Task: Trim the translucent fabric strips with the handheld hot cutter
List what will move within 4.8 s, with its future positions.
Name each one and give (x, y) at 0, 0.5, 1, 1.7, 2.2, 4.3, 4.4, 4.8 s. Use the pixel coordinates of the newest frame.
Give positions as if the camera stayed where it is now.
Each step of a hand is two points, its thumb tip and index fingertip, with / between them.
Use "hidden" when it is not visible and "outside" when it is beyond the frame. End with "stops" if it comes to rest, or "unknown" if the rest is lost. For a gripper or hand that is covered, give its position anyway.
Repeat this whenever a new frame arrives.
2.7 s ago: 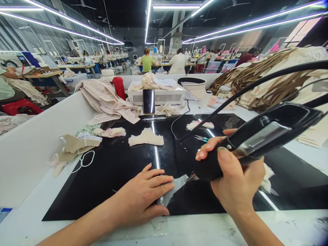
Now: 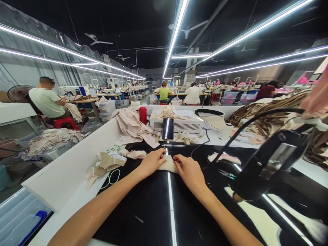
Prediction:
translucent fabric piece: hidden hidden hidden hidden (250, 218) (198, 227) (196, 225) (191, 220)
right hand: (172, 163)/(174, 159) (177, 164)/(179, 160) (177, 164)/(179, 160) (242, 231)/(234, 233) (268, 238)/outside (216, 218)/(208, 213) (214, 219)/(207, 218) (210, 225)/(213, 241)

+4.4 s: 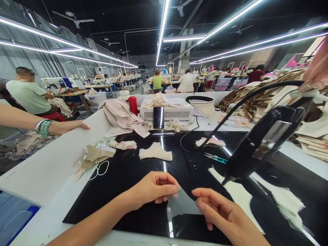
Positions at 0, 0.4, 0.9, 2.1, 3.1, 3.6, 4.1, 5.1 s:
translucent fabric piece: (180, 203) (176, 200) (182, 217) (180, 199) (203, 210) (193, 212) (189, 199) (185, 204)
left hand: (183, 189)/(177, 191) (177, 189)/(169, 190) (184, 197)/(175, 199) (172, 196)/(176, 193) (179, 202)/(187, 200) (201, 213)/(188, 213) (202, 214)/(187, 212) (187, 193)/(173, 190)
right hand: (196, 197)/(191, 196) (192, 202)/(195, 214) unknown

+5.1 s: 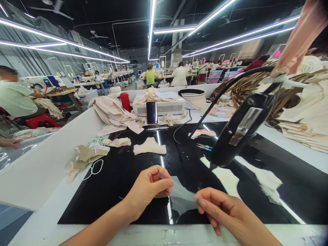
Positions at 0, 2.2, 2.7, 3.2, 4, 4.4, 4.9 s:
translucent fabric piece: (179, 193) (185, 198) (187, 198) (180, 198) (175, 188) stops
left hand: (181, 183)/(168, 182) (185, 185)/(180, 184) (190, 202)/(183, 182) (190, 191)/(181, 197) (168, 186)/(167, 186) (166, 187)/(166, 188) (167, 187)/(168, 191)

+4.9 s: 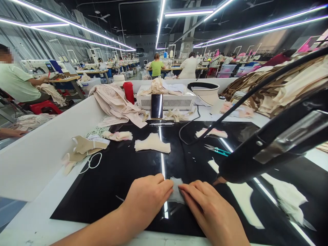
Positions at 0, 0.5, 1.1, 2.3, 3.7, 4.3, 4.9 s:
black handheld hot cutter: (279, 140) (279, 140) (279, 140) (279, 140) (269, 135) (233, 142) (231, 141)
translucent fabric piece: (176, 191) (175, 191) (176, 190) (178, 188) (190, 202) stops
left hand: (167, 187)/(168, 191) (167, 189)/(169, 192) (168, 188)/(171, 191) (183, 201)/(180, 193) (197, 221)/(181, 202) (194, 219)/(184, 201) (193, 219)/(183, 201)
right hand: (186, 192)/(180, 191) (185, 192)/(179, 190) (184, 192)/(178, 191) (186, 192)/(178, 187) (232, 150)/(241, 127) (203, 155)/(214, 141) (202, 151)/(211, 139)

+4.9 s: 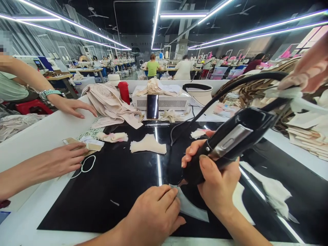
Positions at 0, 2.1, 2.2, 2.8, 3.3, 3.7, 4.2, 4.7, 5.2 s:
black handheld hot cutter: (227, 143) hidden hidden hidden (295, 168) (291, 165) (278, 166) (286, 169) (292, 169)
translucent fabric piece: (186, 204) hidden hidden hidden (184, 198) (192, 204) (192, 206) (195, 206) (193, 204)

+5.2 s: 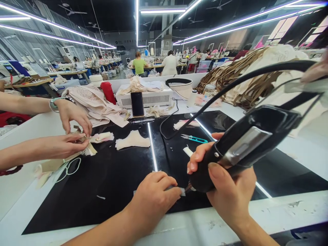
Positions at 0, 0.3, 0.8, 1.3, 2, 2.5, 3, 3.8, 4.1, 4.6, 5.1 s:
black handheld hot cutter: (243, 146) (238, 150) (221, 147) (211, 146) (203, 150) (202, 151) (203, 151) (215, 142) (216, 142) (209, 142) (190, 139)
translucent fabric piece: (180, 191) (181, 191) (160, 188) (163, 200) (166, 205) (167, 206) (166, 204) (163, 193) stops
left hand: (180, 193)/(182, 193) (180, 193)/(182, 193) (141, 202)/(144, 190) (140, 210)/(145, 206) (150, 214)/(155, 205) (148, 209)/(159, 201) (142, 204)/(157, 199) (133, 202)/(147, 200) (132, 199)/(145, 200) (153, 208)/(166, 182) (154, 222)/(163, 184)
right hand: (206, 161)/(212, 140) (203, 160)/(209, 143) (187, 164)/(192, 139) (169, 172)/(180, 153) (163, 178)/(174, 149) (168, 176)/(177, 144) (165, 178)/(174, 145) (185, 157)/(194, 138) (184, 156)/(195, 135) (179, 153)/(189, 135) (164, 156)/(172, 136)

